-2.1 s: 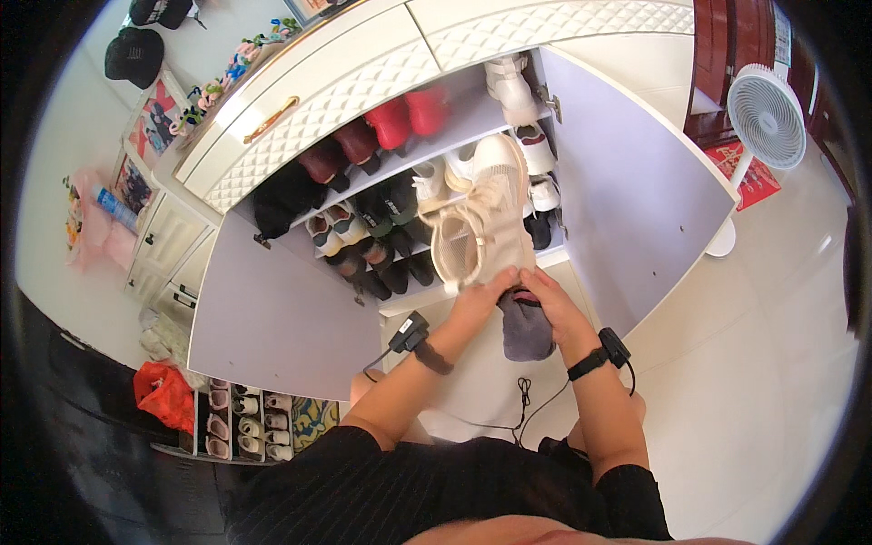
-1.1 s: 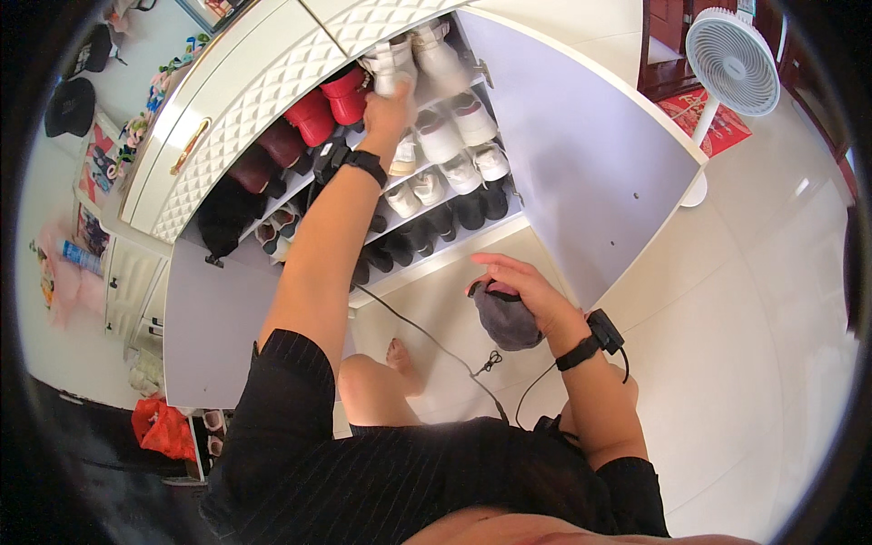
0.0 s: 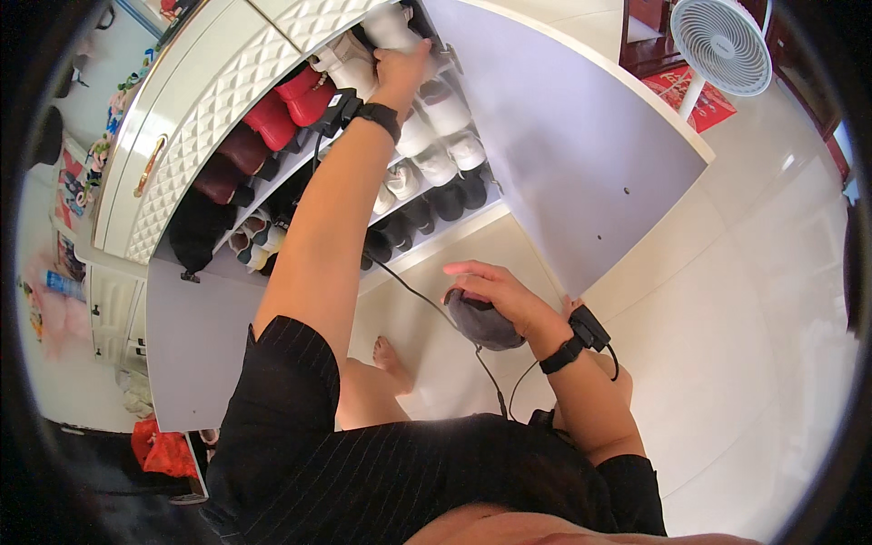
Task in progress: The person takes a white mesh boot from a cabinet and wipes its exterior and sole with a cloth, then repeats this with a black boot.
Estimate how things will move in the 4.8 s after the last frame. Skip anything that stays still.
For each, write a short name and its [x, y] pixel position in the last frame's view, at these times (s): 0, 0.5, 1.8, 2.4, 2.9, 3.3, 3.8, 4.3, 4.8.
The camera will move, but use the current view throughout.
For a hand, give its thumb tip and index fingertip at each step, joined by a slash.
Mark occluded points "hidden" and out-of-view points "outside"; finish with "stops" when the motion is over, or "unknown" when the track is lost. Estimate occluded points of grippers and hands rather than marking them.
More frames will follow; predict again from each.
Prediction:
white mesh boot: [392, 30] [396, 66] [398, 264] [381, 262] [371, 265] [379, 271] [377, 269] [381, 273] [391, 273]
gray cloth: [484, 319] [490, 307] [473, 284] [452, 268] [408, 275] [430, 293] [420, 295] [432, 306] [452, 293]
left hand: [430, 43]/[381, 56] [418, 85]/[392, 84] [361, 255]/[387, 256] [395, 284]/[403, 263] [398, 288]/[406, 261] stops
right hand: [460, 279]/[446, 274] [470, 257]/[459, 258] [456, 230]/[450, 224] [444, 225]/[443, 217] [421, 292]/[402, 267] [426, 288]/[412, 262] [418, 287]/[408, 267] [423, 288]/[412, 269] [444, 250]/[437, 231]

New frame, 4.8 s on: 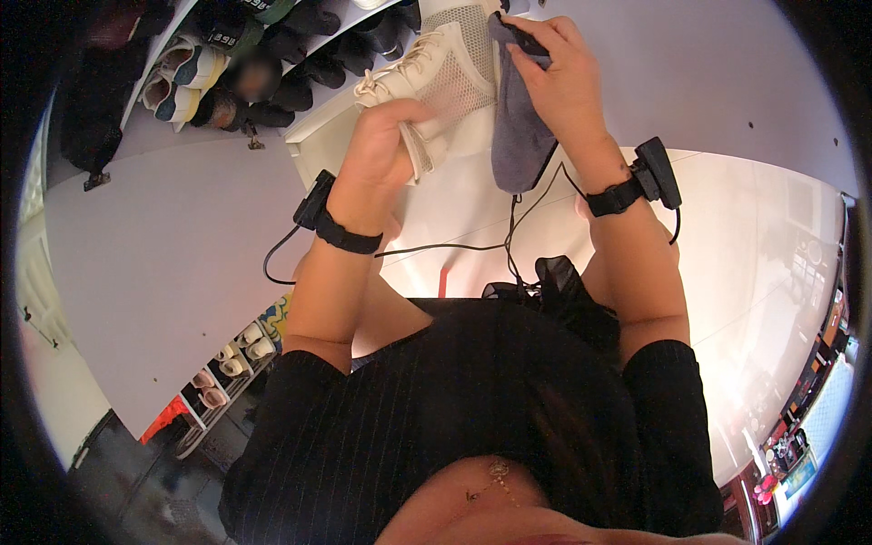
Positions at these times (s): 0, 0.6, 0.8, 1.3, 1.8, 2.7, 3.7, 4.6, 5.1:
white mesh boot: [443, 75] [413, 64] [411, 63] [421, 58] [447, 75] [478, 94] [457, 100] [459, 90] [463, 83]
gray cloth: [519, 116] [471, 105] [462, 156] [464, 135] [512, 124] [561, 84] [540, 107] [488, 170] [526, 167]
left hand: [430, 108]/[442, 63] [400, 83]/[416, 47] [381, 77]/[397, 41] [382, 77]/[405, 48] [435, 108]/[447, 76] [471, 166]/[458, 171] [458, 156]/[448, 161] [463, 138]/[475, 124] [458, 138]/[471, 117]
right hand: [511, 53]/[505, 24] [472, 121]/[457, 88] [465, 124]/[449, 87] [474, 105]/[467, 63] [503, 73]/[505, 49] [577, 35]/[578, 13] [523, 80]/[513, 59] [475, 136]/[455, 116] [501, 128]/[478, 113]

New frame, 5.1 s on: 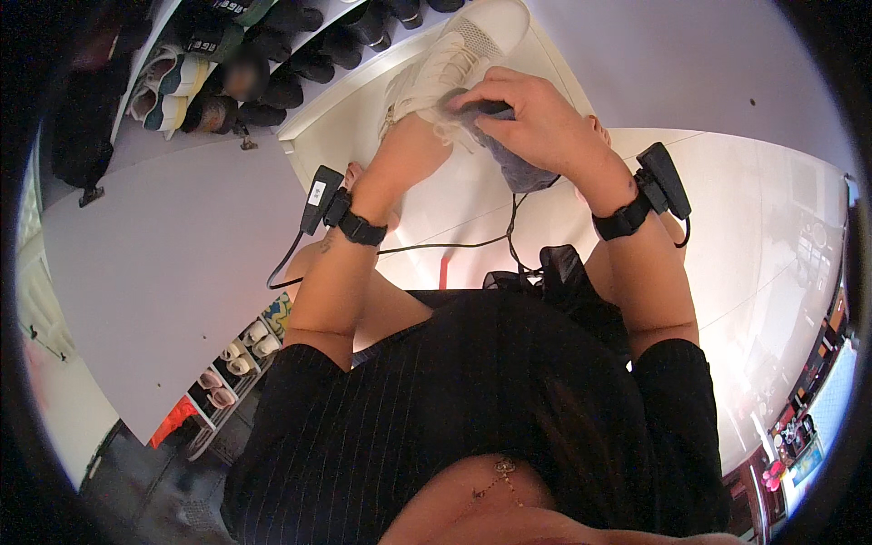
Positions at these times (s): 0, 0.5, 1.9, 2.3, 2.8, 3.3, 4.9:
gray cloth: [515, 153] [503, 139] [491, 125] [491, 125] [493, 131] [493, 132] [483, 78]
left hand: [446, 127]/[458, 105] [447, 130]/[453, 119] [441, 119]/[447, 94] [438, 112]/[449, 89] [433, 114]/[445, 89] [434, 116]/[440, 99] [394, 65]/[437, 51]
right hand: [487, 114]/[462, 100] [481, 96]/[458, 74] [478, 85]/[465, 69] [468, 101]/[451, 69] [477, 102]/[458, 73] [474, 100]/[452, 72] [480, 72]/[476, 45]

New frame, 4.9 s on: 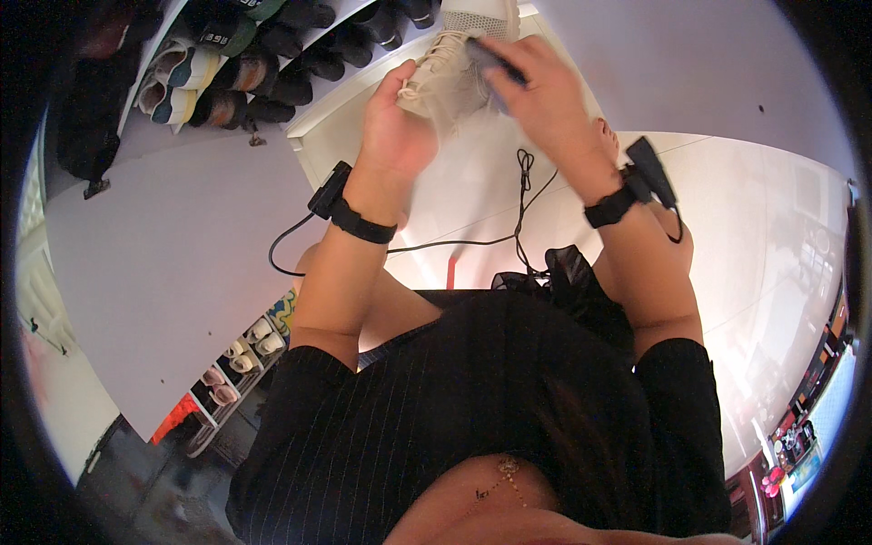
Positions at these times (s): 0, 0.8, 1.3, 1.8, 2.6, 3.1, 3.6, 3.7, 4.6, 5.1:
white mesh boot: [452, 65] [447, 66] [417, 85] [431, 89] [452, 103] [462, 92] [453, 108] [463, 107] [436, 88] [450, 68]
gray cloth: [493, 79] [475, 116] [493, 105] [480, 119] [513, 139] [540, 122] [527, 155] [535, 146] [483, 125] [503, 75]
left hand: [404, 64]/[447, 51] [409, 78]/[444, 67] [463, 125]/[458, 118] [469, 151]/[477, 119] [478, 162]/[485, 129] [481, 159]/[492, 122] [486, 169]/[485, 147] [487, 168]/[484, 150] [441, 107]/[446, 98] [412, 88]/[425, 81]
right hand: [491, 72]/[486, 46] [474, 103]/[453, 74] [476, 98]/[458, 74] [478, 105]/[455, 86] [501, 95]/[477, 77] [532, 57]/[516, 33] [491, 96]/[460, 77] [500, 86]/[473, 66] [477, 100]/[460, 71] [513, 57]/[505, 28]

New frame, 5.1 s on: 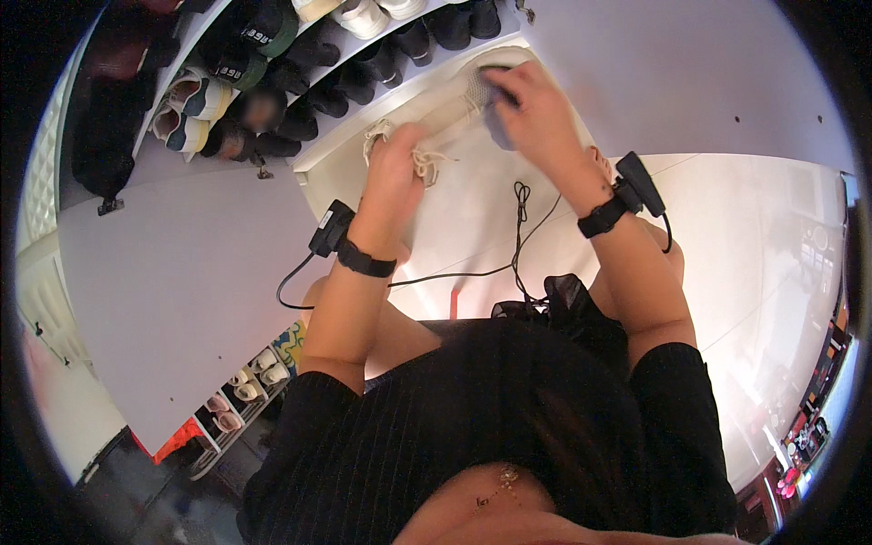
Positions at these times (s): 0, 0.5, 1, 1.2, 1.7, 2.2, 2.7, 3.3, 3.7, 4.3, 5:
white mesh boot: [447, 106] [450, 109] [465, 108] [448, 97] [441, 54] outside outside hidden hidden hidden hidden
gray cloth: [496, 112] [489, 120] [529, 103] [483, 111] [520, 180] [540, 151] [551, 129] [563, 156] [570, 159] [556, 164] [550, 165]
left hand: [412, 126]/[424, 119] [405, 110]/[436, 97] [401, 114]/[432, 98] [390, 108]/[420, 92] [367, 92]/[401, 62] [525, 74]/[500, 53] [522, 62]/[501, 22] outside unknown
right hand: [505, 93]/[496, 66] [488, 97]/[476, 67] [531, 63]/[525, 30] [489, 105]/[478, 75] [486, 147]/[483, 106] [533, 85]/[517, 74] [557, 60]/[535, 39] [556, 91]/[524, 67] [551, 106]/[521, 84] [530, 120]/[508, 99] [519, 127]/[501, 105]

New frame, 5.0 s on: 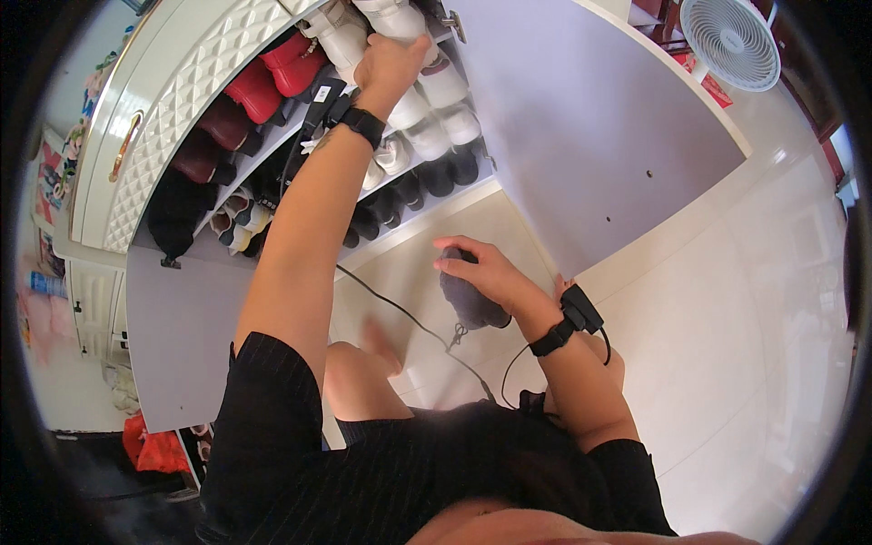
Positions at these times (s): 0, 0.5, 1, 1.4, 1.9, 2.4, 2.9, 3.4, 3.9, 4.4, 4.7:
white mesh boot: [395, 20] [400, 26] [402, 53] hidden hidden hidden hidden hidden hidden hidden hidden
gray cloth: [471, 293] [480, 288] [471, 287] [464, 271] [442, 268] [438, 263] [443, 268] [422, 297] [419, 313] [411, 325] [438, 242]
black boot: [387, 207] [387, 207] [387, 207] [387, 207] [387, 207] [387, 207] [387, 202] [410, 269] [431, 271] [431, 253] [396, 224]
left hand: [429, 38]/[381, 45] [409, 48]/[370, 51] [377, 88]/[366, 81] [420, 225]/[425, 224] [429, 242]/[446, 246] [408, 227]/[405, 220] [394, 212]/[387, 211] [406, 278]/[404, 274] [414, 285]/[419, 284] [419, 254]/[437, 255] [354, 230]/[379, 219]
right hand: [441, 266]/[438, 249] [449, 261]/[445, 248] [446, 260]/[448, 241] [453, 243]/[455, 221] [439, 260]/[468, 228] [435, 265]/[450, 249] [441, 274]/[456, 255] [432, 305]/[435, 280] [433, 313]/[425, 298] [425, 319]/[414, 309] [441, 250]/[441, 211]

